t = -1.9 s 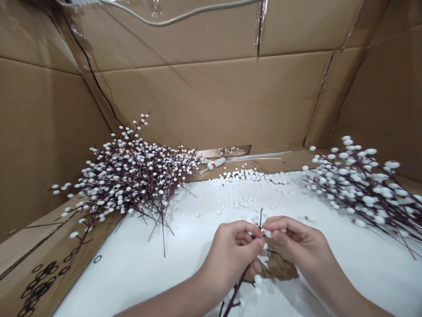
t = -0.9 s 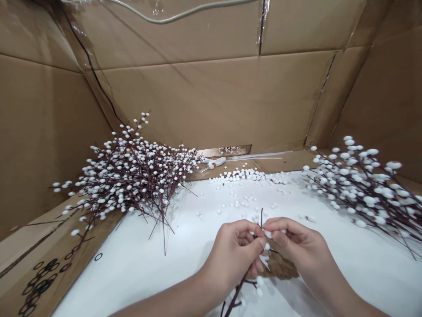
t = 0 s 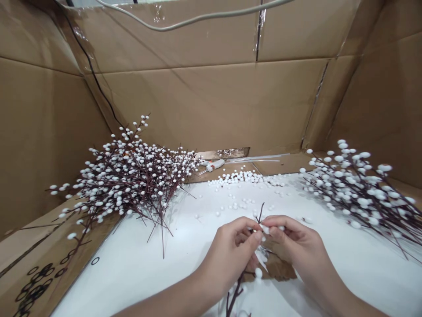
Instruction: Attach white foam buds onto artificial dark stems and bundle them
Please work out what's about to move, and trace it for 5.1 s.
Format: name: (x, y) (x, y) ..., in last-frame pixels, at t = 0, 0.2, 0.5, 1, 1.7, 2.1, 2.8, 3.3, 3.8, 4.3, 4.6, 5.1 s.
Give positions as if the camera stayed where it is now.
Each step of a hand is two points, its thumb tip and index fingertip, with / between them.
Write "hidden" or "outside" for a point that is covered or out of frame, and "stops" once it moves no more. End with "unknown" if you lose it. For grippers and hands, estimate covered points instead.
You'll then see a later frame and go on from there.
dark stem with white foam buds: (244, 269) (245, 269) (244, 264) (237, 266) (235, 268) (236, 274) (238, 275) (240, 275) (242, 260) (254, 263) (250, 267) (253, 273)
white foam bud: (266, 230) (267, 226) (265, 227) (263, 229) (261, 230) (262, 233) (264, 237) (264, 237) (258, 240) (260, 241) (261, 248) hidden
white foam bud: (282, 228) (283, 225) (281, 226) (278, 227) (276, 229) (277, 231) (277, 236) (278, 237) (273, 236) (286, 220) (279, 216) (272, 225)
left hand: (265, 234)/(263, 235) (259, 227)/(259, 224) (263, 232)/(253, 234) (259, 226)/(253, 237) (254, 225)/(248, 232) (261, 225)/(253, 234) (265, 227)/(254, 235) (269, 228)/(255, 237) (252, 219)/(250, 223) (266, 223)/(256, 234) (270, 228)/(262, 243) (269, 233)/(267, 248)
right hand: (268, 225)/(263, 228) (269, 223)/(264, 225) (269, 224)/(264, 227) (265, 225)/(262, 227) (263, 227)/(261, 229) (263, 230)/(262, 233) (265, 232)/(266, 237) (266, 232)/(267, 239) (259, 236)/(259, 239) (289, 217)/(272, 219) (283, 211)/(264, 200) (274, 223)/(265, 224)

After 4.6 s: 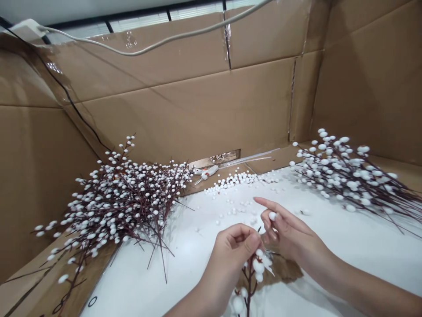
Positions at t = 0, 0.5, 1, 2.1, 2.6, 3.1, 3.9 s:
dark stem with white foam buds: (251, 277) (254, 282) (258, 284) (263, 290) (258, 281) (225, 262) (357, 187)
white foam bud: (272, 216) (267, 226) (268, 229) (269, 240) (259, 229) (199, 215) hidden
left hand: (264, 231)/(260, 248) (265, 237)/(265, 252) (266, 237)/(267, 253) (269, 247)/(272, 263) (260, 234)/(260, 251) (197, 204)/(199, 205) (219, 224)/(218, 214)
right hand: (275, 211)/(257, 202) (269, 225)/(261, 227) (272, 225)/(261, 232) (274, 241)/(270, 245) (267, 231)/(252, 221) outside/(231, 285) (370, 208)/(352, 189)

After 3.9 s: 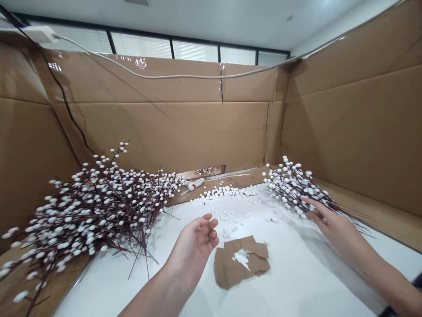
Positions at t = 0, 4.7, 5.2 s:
left hand: (209, 224)/(209, 216) (174, 219)/(174, 221) (160, 214)/(158, 217)

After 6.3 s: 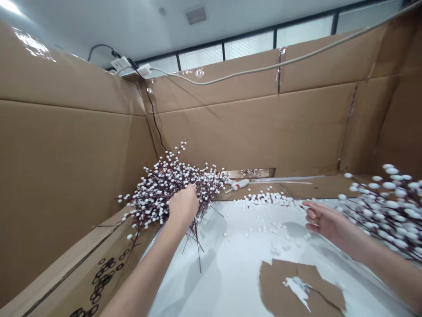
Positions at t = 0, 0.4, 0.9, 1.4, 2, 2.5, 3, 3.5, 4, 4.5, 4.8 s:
dark stem with sparse white buds: (201, 182) (186, 170) (213, 171) (231, 184) (237, 187) (240, 190) (244, 186) (242, 192) stops
left hand: (194, 191)/(194, 196) (175, 179)/(176, 188) (217, 192)/(214, 190) (237, 209)/(232, 216) (233, 217)/(234, 227) (235, 217)/(238, 225) (238, 215)/(241, 224) stops
right hand: (310, 206)/(303, 206) (308, 210)/(301, 209) (308, 212)/(302, 210) (312, 209)/(307, 208) (316, 207)/(311, 209) (301, 211)/(289, 205) (273, 204)/(270, 201) (271, 201)/(272, 203) (295, 187)/(290, 188) (293, 200)/(295, 198) (291, 198)/(299, 205)

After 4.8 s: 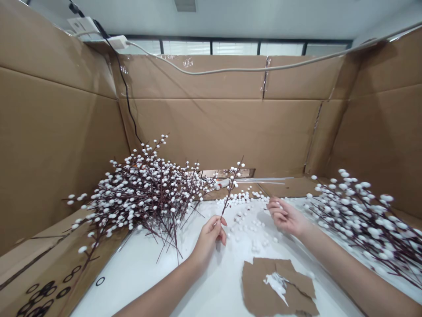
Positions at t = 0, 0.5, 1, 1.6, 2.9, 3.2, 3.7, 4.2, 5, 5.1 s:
dark stem with sparse white buds: (229, 192) (232, 193) (236, 195) (245, 202) (262, 218) (264, 219) (266, 219) (257, 208) (266, 219) (267, 220)
small cardboard glue scraper: (301, 284) (301, 284) (301, 284) (301, 284) (301, 284) (301, 284) (300, 282) (285, 257) (275, 239) (275, 239)
left hand: (223, 217)/(225, 228) (226, 220)/(226, 227) (228, 221)/(226, 231) (237, 233)/(233, 258) (248, 245)/(242, 271) (249, 245)/(243, 272) (250, 245)/(243, 272) (242, 240)/(249, 261) (251, 246)/(253, 263) (251, 245)/(253, 264)
right hand: (271, 197)/(277, 204) (261, 206)/(262, 207) (280, 202)/(285, 208) (295, 257)/(301, 272) (291, 272)/(312, 292) (290, 272)/(310, 293) (284, 271)/(305, 293) (285, 250)/(311, 268) (277, 235)/(294, 253) (277, 237)/(295, 255)

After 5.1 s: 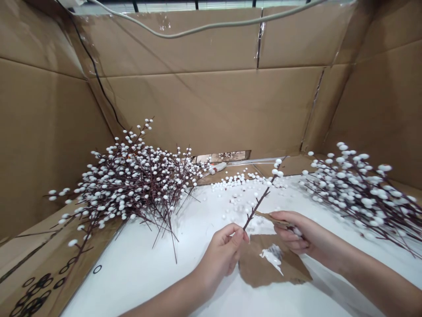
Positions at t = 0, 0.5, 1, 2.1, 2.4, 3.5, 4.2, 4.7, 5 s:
small cardboard glue scraper: (269, 217) (270, 221) (270, 215) (281, 204) (282, 203) (283, 202) (283, 204) (282, 202) (282, 200)
white foam bud: (297, 232) (296, 234) (296, 229) (300, 219) (302, 218) stops
right hand: (271, 215)/(288, 231) (269, 219)/(283, 231) (270, 211)/(284, 225) (278, 197)/(288, 213) (280, 198)/(292, 212) stops

